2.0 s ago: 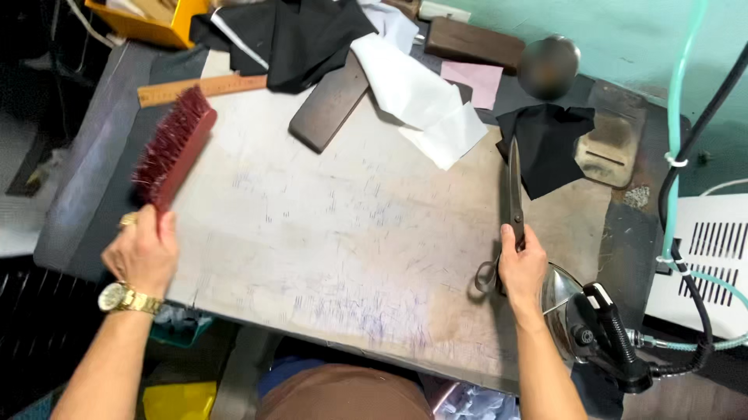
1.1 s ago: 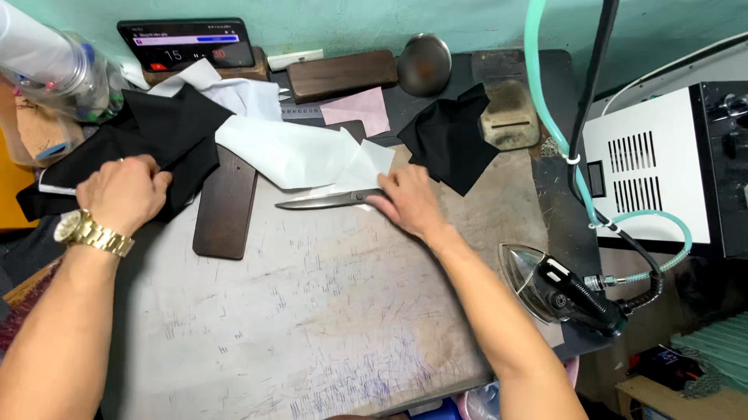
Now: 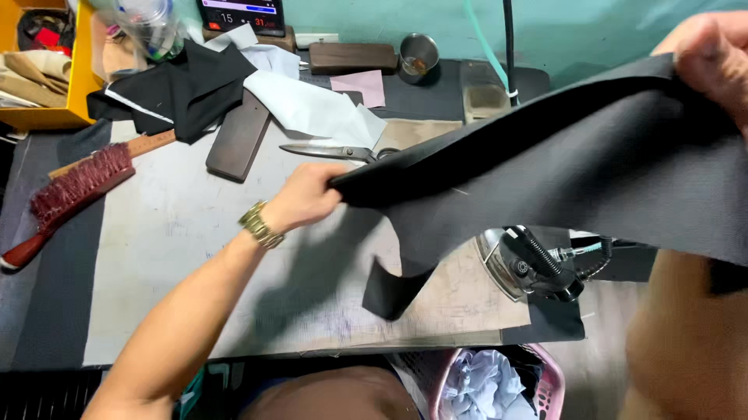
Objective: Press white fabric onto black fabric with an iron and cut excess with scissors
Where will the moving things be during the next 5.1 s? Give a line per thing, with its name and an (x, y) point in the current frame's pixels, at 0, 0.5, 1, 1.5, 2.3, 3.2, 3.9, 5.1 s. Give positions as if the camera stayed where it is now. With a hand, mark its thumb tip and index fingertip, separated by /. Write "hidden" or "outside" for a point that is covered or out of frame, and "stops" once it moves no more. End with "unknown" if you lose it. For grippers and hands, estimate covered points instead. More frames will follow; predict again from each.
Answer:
T-shaped black fabric piece: (526, 169) (326, 252) (321, 258) (333, 241) (333, 246) (299, 234) (335, 230) (333, 226)
left hand: (330, 194)/(337, 194) (132, 258)/(150, 262) (167, 254)/(178, 261) (135, 258)/(142, 255) (117, 252)/(116, 258) (214, 252)/(203, 230) (212, 252)/(204, 226) (349, 291)/(356, 272)
right hand: (682, 31)/(651, 88) (478, 227)/(497, 243) (434, 247)/(444, 246) (362, 298)/(381, 285) (535, 230)/(549, 219) (368, 249)/(377, 226) (436, 238)/(453, 229) (368, 292)/(372, 279)

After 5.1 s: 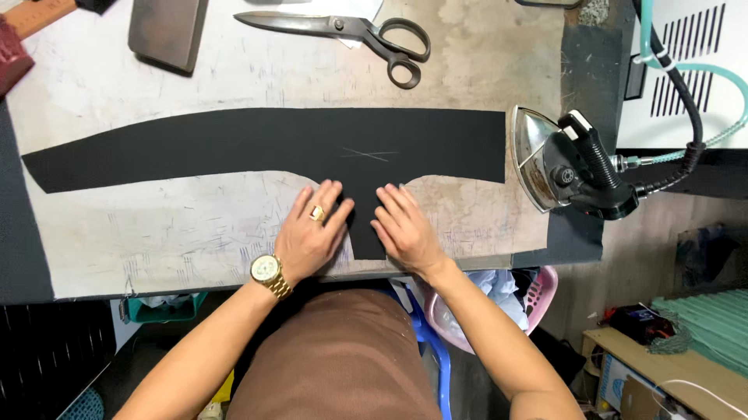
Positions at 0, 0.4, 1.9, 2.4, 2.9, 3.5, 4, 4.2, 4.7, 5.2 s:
T-shaped black fabric piece: (321, 142) (372, 204) stops
T-shaped white fabric piece: (327, 7) (327, 7) hidden hidden outside (318, 117) (393, 259) (369, 252) (366, 152) (358, 144)
left hand: (346, 220)/(354, 199) (105, 164)/(91, 149) unknown
right hand: (369, 221)/(373, 206) (447, 143)/(459, 135) (361, 36)/(369, 18) outside (200, 157)/(201, 159) (223, 173)/(216, 126) (508, 226)/(503, 195) (498, 202)/(483, 197) (561, 115)/(570, 101) (587, 147)/(619, 135)

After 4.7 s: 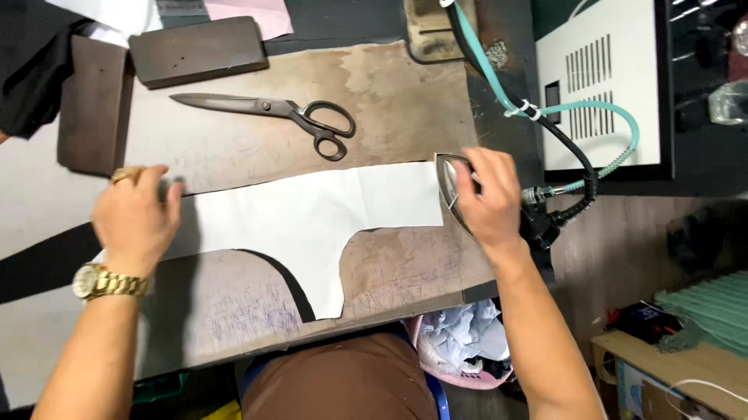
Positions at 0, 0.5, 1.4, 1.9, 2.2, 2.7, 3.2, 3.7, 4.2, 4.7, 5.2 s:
T-shaped white fabric piece: (298, 216) (279, 215) (287, 216) (284, 214) (281, 214) (287, 217) (292, 206) (286, 209) (272, 206) (263, 211) (266, 210)
steam iron with black handle: (479, 192) (479, 192) (479, 192) (479, 192) (479, 192) (479, 192) (477, 191) (441, 193) stops
left hand: (183, 188)/(171, 171) (349, 177)/(361, 150) (405, 214)/(405, 184) (407, 217)/(405, 187) (388, 215)/(393, 183) (397, 220)/(403, 191) (305, 238)/(294, 216) (287, 230)/(273, 202) (294, 240)/(280, 211) (316, 269)/(313, 235) (322, 270)/(325, 236)
right hand: (457, 166)/(462, 153) (502, 184)/(528, 169) (423, 248)/(422, 235) (425, 246)/(427, 229) (428, 247)/(429, 229) (492, 231)/(488, 220) (474, 161)/(479, 174) (427, 171)/(443, 171) stops

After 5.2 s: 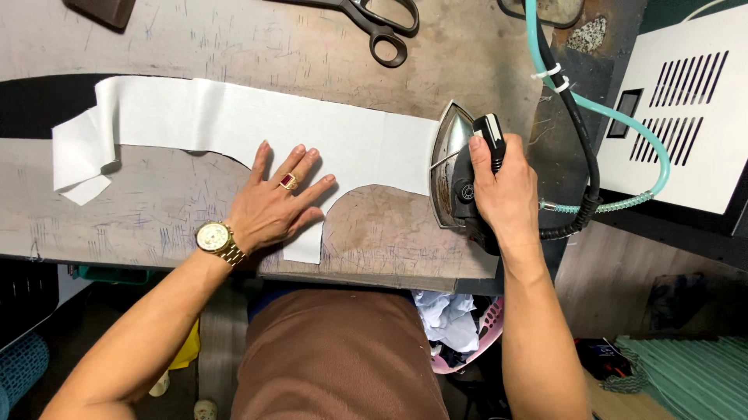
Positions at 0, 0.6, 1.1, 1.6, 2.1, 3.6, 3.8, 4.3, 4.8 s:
T-shaped white fabric piece: (280, 131) (283, 133) (306, 130) (275, 134) stops
steam iron with black handle: (471, 173) (471, 175) (476, 169) (510, 171) (423, 156) (415, 168) (413, 177) (438, 171) (441, 172)
left hand: (323, 213)/(337, 178) (376, 162)/(387, 128) (319, 157)/(318, 122) (234, 193)/(230, 169) (235, 193)/(231, 170) (231, 193)/(220, 169) (231, 193)/(220, 168) (302, 268)/(305, 243) (301, 278)/(307, 256)
right hand: (479, 137)/(490, 148) (478, 139)/(487, 150) (494, 127)/(496, 147) (528, 128)/(533, 154) (399, 168)/(440, 153) (391, 195)/(427, 179) (392, 204)/(427, 188) (420, 168)/(452, 175) (422, 173)/(450, 176)

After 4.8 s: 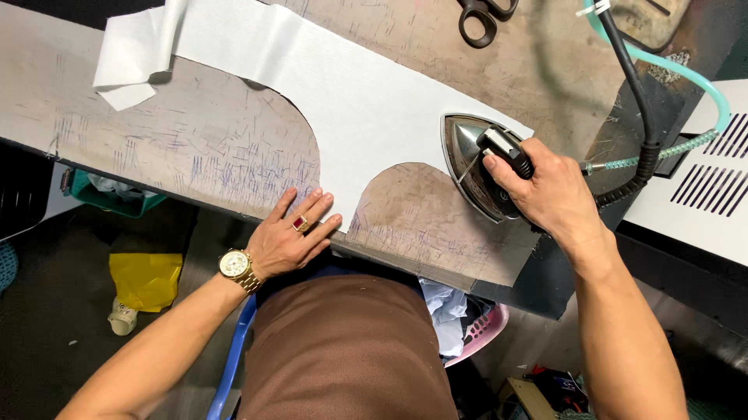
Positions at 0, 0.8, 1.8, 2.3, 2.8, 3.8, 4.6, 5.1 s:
steam iron with black handle: (496, 165) (372, 220) (322, 250) (383, 200) (456, 140) (394, 55) (416, 136) (415, 119)
left hand: (331, 239)/(344, 218) (269, 154)/(280, 134) (242, 139)/(253, 122) (309, 116)/(322, 92) (328, 127)/(336, 90) (289, 99)/(294, 63) (285, 101)/(287, 64) (302, 125)/(314, 96)
right hand: (488, 158)/(513, 169) (354, 230)/(386, 228) (276, 289)/(320, 278) (376, 209)/(401, 214) (451, 142)/(476, 153) (366, 64)/(413, 62) (398, 168)/(434, 154) (400, 121)/(434, 130)

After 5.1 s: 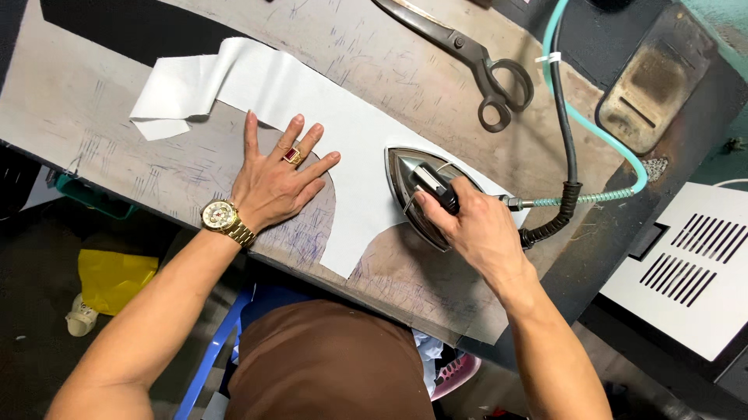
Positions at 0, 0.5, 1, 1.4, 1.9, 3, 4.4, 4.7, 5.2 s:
T-shaped white fabric piece: (351, 134) (351, 134) (351, 134) (307, 109) (315, 112) (287, 97) (264, 78) (248, 66) (236, 68)
steam iron with black handle: (435, 195) (416, 174) (389, 173) (375, 172) (375, 169) (343, 139) (320, 128) (311, 119) (303, 111)
left hand: (326, 180)/(341, 154) (324, 178)/(339, 152) (292, 147)/(294, 116) (276, 118)/(268, 79) (294, 143)/(303, 114) (159, 91)/(137, 69) (220, 99)/(219, 63) (123, 36)/outside (164, 69)/(153, 29)
right hand: (422, 197)/(449, 206) (405, 166)/(437, 185) (369, 167)/(406, 182) (356, 166)/(398, 176) (359, 164)/(396, 181) (324, 120)/(371, 144) (295, 125)/(343, 142) (295, 121)/(344, 134) (293, 109)/(339, 126)

